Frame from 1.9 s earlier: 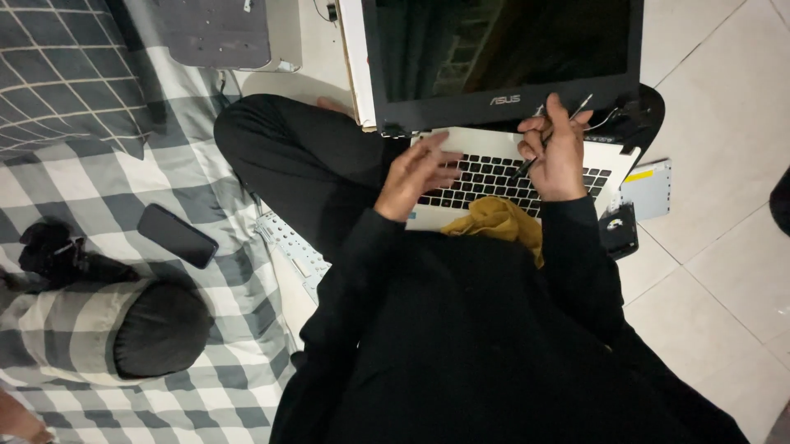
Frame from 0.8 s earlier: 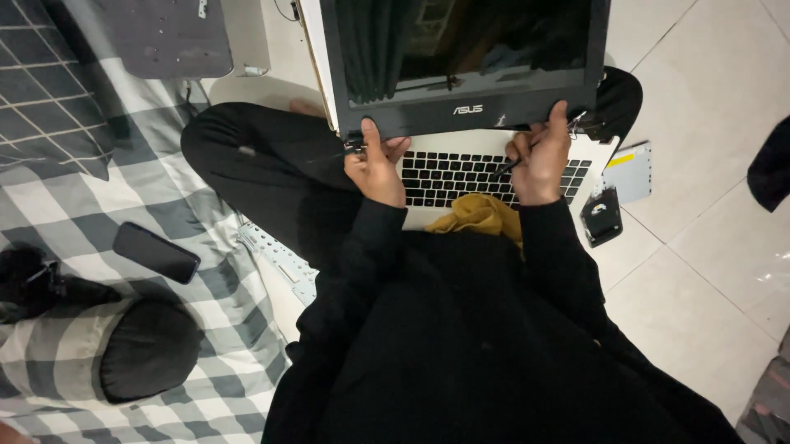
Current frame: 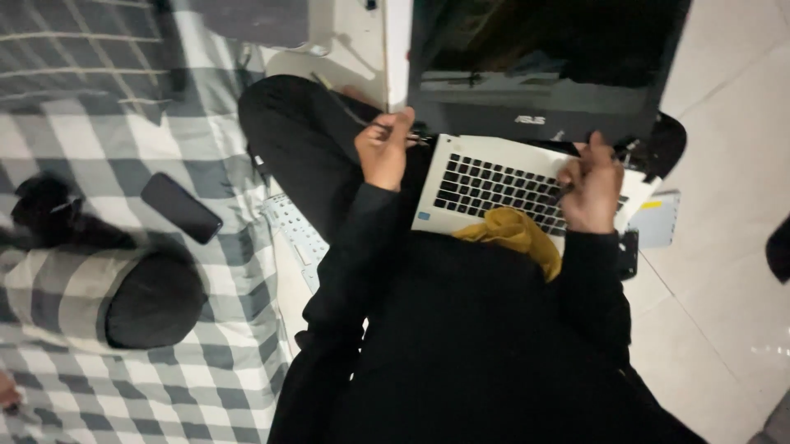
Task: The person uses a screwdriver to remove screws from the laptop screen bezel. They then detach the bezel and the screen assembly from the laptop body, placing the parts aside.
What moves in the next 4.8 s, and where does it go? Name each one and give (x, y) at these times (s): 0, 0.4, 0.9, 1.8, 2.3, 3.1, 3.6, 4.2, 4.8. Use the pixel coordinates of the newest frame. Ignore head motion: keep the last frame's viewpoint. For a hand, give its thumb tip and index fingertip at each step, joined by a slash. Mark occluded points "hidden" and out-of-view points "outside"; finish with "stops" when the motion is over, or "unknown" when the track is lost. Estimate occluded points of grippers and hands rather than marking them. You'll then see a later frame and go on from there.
black precision screwdriver: (573, 185) (595, 200) (583, 204) (580, 215) (563, 200) (483, 206) (481, 210) (507, 201) (479, 175)
left hand: (408, 115)/(408, 121) (381, 141)/(386, 171) (282, 68)/(295, 105) (288, 32)/(275, 24) (322, 54)/(330, 60) (408, 171)/(411, 174) (426, 178)/(433, 181) (452, 176)/(454, 174) (433, 165)/(433, 164)
right hand: (594, 137)/(594, 153) (596, 161)/(581, 154) (592, 181)/(574, 168) (580, 213)/(574, 187) (563, 202)/(562, 191) (482, 214)/(484, 202) (485, 217)/(484, 205) (506, 210)/(499, 192) (479, 179)/(477, 173)

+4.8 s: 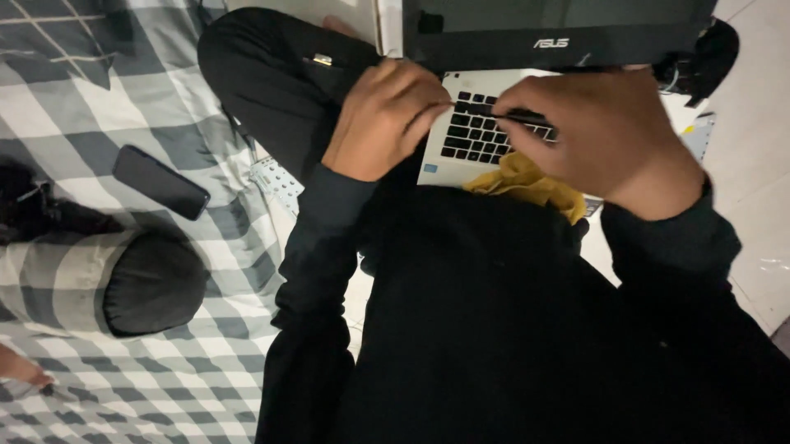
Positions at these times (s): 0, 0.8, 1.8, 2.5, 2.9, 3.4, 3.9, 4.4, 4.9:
black precision screwdriver: (504, 115) (483, 113) (447, 56) (442, 49) (443, 42) (438, 44) (431, 54) (435, 49) (439, 44)
left hand: (445, 107)/(445, 105) (416, 86)/(420, 85) (422, 66)/(417, 64) (413, 58)/(411, 56) (412, 62)/(409, 57) (407, 68)/(408, 63) (404, 69)/(408, 63) (428, 55)/(436, 47) (429, 57)/(433, 46)
right hand: (504, 120)/(501, 112) (479, 124)/(459, 113) (450, 58)/(454, 42) (426, 54)/(427, 49) (427, 54)/(429, 49) (422, 55)/(429, 48) (419, 59)/(423, 56) (409, 63)/(421, 47) (417, 62)/(415, 49)

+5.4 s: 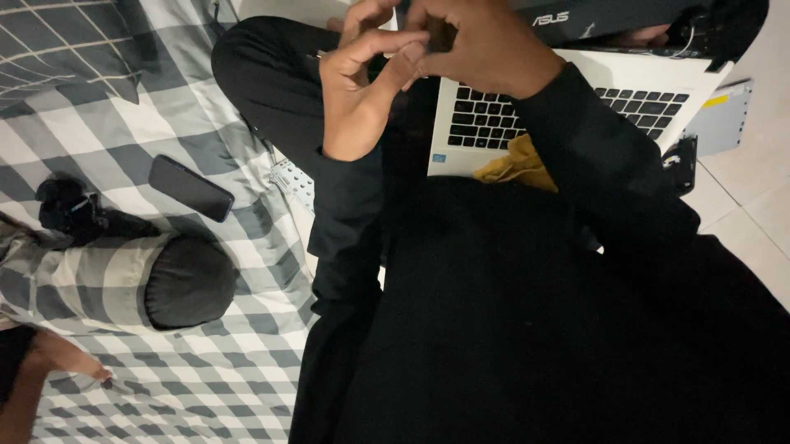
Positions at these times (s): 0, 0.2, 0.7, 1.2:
right hand: (403, 63)/(417, 52) (411, 48)/(409, 51) (403, 64)/(420, 54) (404, 56)/(412, 50)

